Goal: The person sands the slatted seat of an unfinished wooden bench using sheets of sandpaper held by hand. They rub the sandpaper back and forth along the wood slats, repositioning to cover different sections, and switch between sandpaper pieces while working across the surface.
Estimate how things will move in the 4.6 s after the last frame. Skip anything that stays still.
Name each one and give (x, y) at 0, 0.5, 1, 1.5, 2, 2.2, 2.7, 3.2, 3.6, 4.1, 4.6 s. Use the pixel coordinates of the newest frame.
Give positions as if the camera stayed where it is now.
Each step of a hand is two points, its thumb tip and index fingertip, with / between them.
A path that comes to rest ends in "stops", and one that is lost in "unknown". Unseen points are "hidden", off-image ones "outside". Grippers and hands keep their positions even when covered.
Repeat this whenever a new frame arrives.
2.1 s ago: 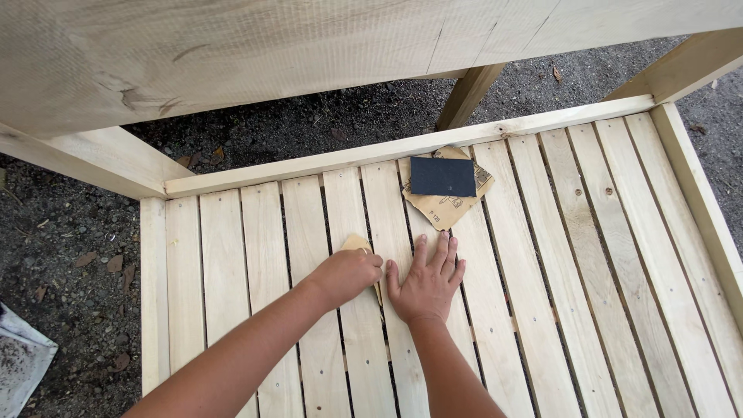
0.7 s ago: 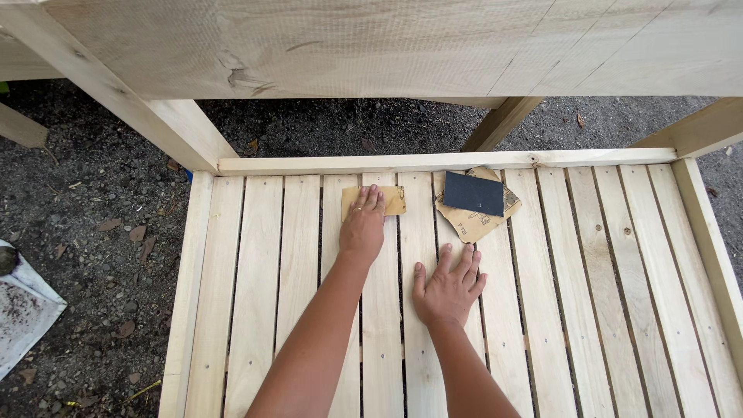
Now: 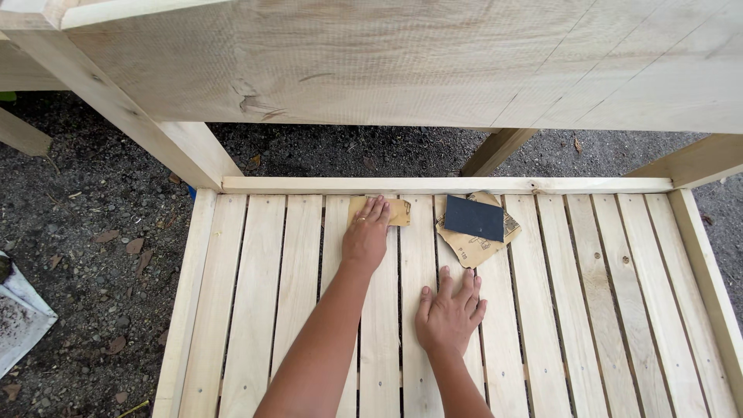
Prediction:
folded sandpaper sheet, tan back and black grit: (380, 211) (369, 354) (366, 303) (389, 223) (384, 370) (400, 272) (387, 395) (394, 221) (388, 352) (384, 280) (392, 237)
left hand: (389, 221)/(391, 197) (372, 367)/(378, 338) (375, 321)/(375, 291) (402, 234)/(398, 209) (389, 381)/(396, 351) (405, 285)/(407, 259) (399, 406)/(400, 368) (404, 231)/(401, 207) (392, 364)/(398, 333) (387, 294)/(390, 263) (399, 245)/(400, 218)
right hand: (427, 282)/(447, 262) (430, 287)/(449, 266) (430, 291)/(449, 270) (432, 287)/(450, 266) (443, 302)/(446, 272) (448, 301)/(451, 272) stops

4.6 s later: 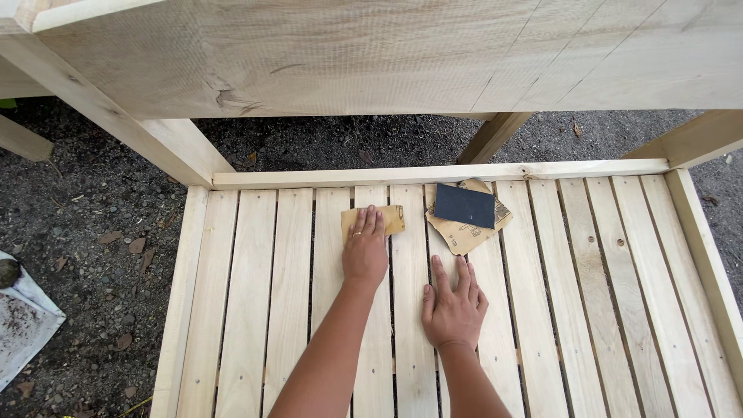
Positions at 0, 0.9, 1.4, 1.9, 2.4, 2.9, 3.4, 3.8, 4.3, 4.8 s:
folded sandpaper sheet, tan back and black grit: (373, 222) (378, 219) (378, 309) (381, 319) (377, 360) (411, 318) (419, 296) (414, 300) (405, 268) (404, 288)
left hand: (380, 230)/(380, 203) (391, 230)/(388, 203) (385, 327)/(388, 297) (390, 339)/(393, 304) (368, 354)/(375, 368) (366, 316)/(350, 285) (374, 303)/(362, 271) stops
right hand: (430, 287)/(436, 258) (430, 287)/(436, 258) (432, 290)/(437, 261) (430, 292)/(436, 262) (415, 355)/(397, 334) (413, 308)/(417, 294) (425, 281)/(428, 259) (406, 283)/(409, 270) (403, 259)/(404, 250) (399, 256)/(398, 247)

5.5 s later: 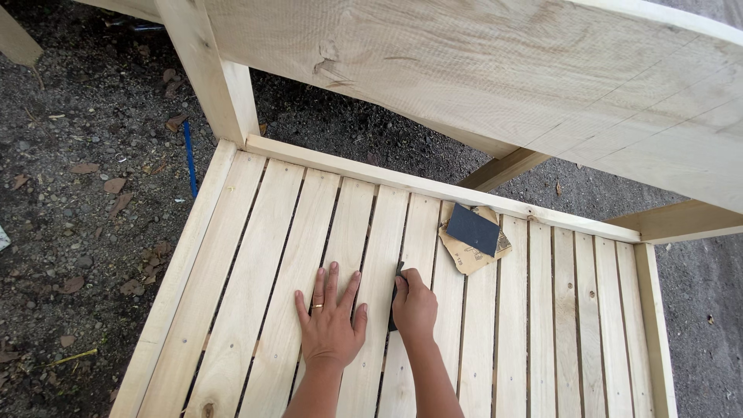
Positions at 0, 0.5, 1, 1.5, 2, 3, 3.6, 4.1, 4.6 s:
folded sandpaper sheet, tan back and black grit: (396, 297) (400, 275) (398, 293) (404, 267) (407, 279) (401, 318) (406, 290) (408, 317) (413, 296)
right hand: (398, 255)/(400, 257) (399, 248)/(400, 251) (398, 248)/(400, 251) (400, 234)/(402, 236) (404, 240)/(406, 242) (402, 280)/(402, 279) (412, 271)/(412, 272) (393, 307)/(411, 302) (407, 310)/(413, 289)

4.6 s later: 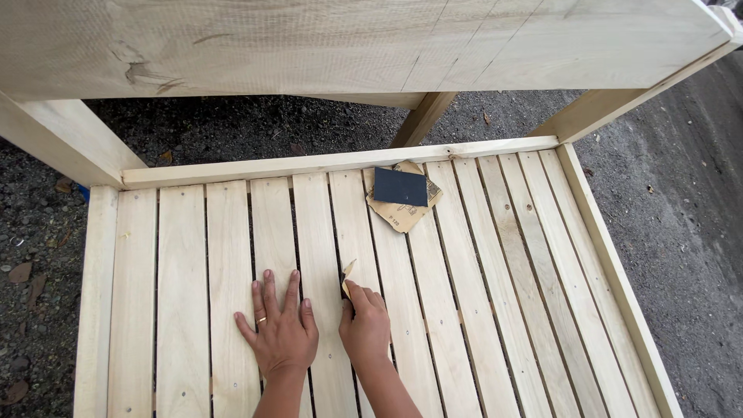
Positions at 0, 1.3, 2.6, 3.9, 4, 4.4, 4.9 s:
folded sandpaper sheet, tan back and black grit: (347, 282) (351, 280) (379, 267) (358, 286) (356, 282) (355, 284) (364, 272)
left hand: (304, 303)/(292, 274) (312, 297)/(299, 268) (316, 287)/(303, 258) stops
right hand: (346, 298)/(344, 275) (358, 296)/(352, 281) (373, 267)/(377, 264) (352, 285)/(366, 287) (351, 281)/(363, 282) (346, 276)/(356, 282) (350, 261)/(364, 267)

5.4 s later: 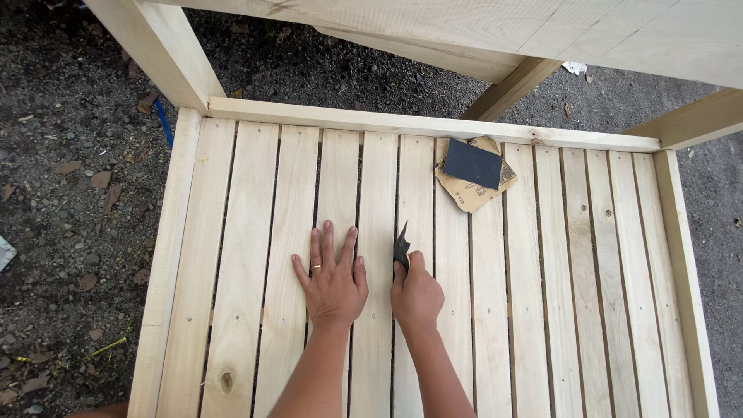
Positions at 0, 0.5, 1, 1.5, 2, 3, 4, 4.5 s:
folded sandpaper sheet, tan back and black grit: (401, 251) (401, 255) (401, 240) (426, 267) (444, 256) (398, 309) (390, 183) (406, 330)
left hand: (358, 259)/(351, 228) (359, 258)/(352, 226) (360, 256)/(353, 225) (361, 256)/(353, 225) (361, 258)/(352, 228) (334, 269)/(318, 234) (326, 259)/(315, 225) (325, 263)/(315, 228)
right hand: (396, 251)/(409, 256) (394, 250)/(402, 251) (397, 248)/(403, 253) (415, 262)/(415, 250) (456, 261)/(469, 221) (377, 315)/(389, 273) (355, 189)/(390, 157) (369, 342)/(402, 301)

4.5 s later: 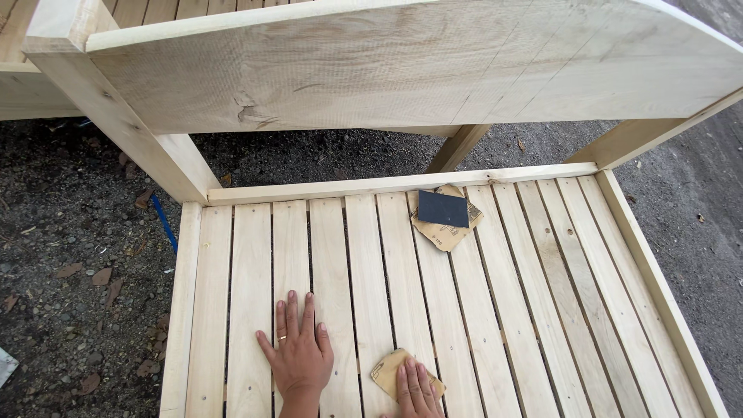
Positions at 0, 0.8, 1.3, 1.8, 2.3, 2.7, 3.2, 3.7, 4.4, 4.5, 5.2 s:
folded sandpaper sheet, tan back and black grit: (406, 379) (412, 378) (396, 224) (408, 267) (419, 351) (405, 208) (414, 344) (406, 262) (396, 239) (401, 313) (418, 291)
left hand: (320, 325)/(307, 294) (322, 323)/(308, 291) (323, 321)/(309, 288) (323, 318)/(309, 287) (324, 320)/(309, 288) (324, 317)/(310, 286) (323, 318)/(310, 288) (324, 316)/(310, 285) (325, 315)/(311, 283) (325, 314)/(311, 282) (321, 354)/(318, 337)
right hand: (373, 398)/(399, 350) (379, 409)/(404, 355) (367, 240)/(392, 207) (375, 283)/(407, 250) (391, 385)/(416, 336) (373, 225)/(404, 194) (387, 376)/(414, 331) (379, 287)/(403, 250) (368, 262)/(390, 226) (379, 347)/(398, 301) (399, 302)/(410, 267)

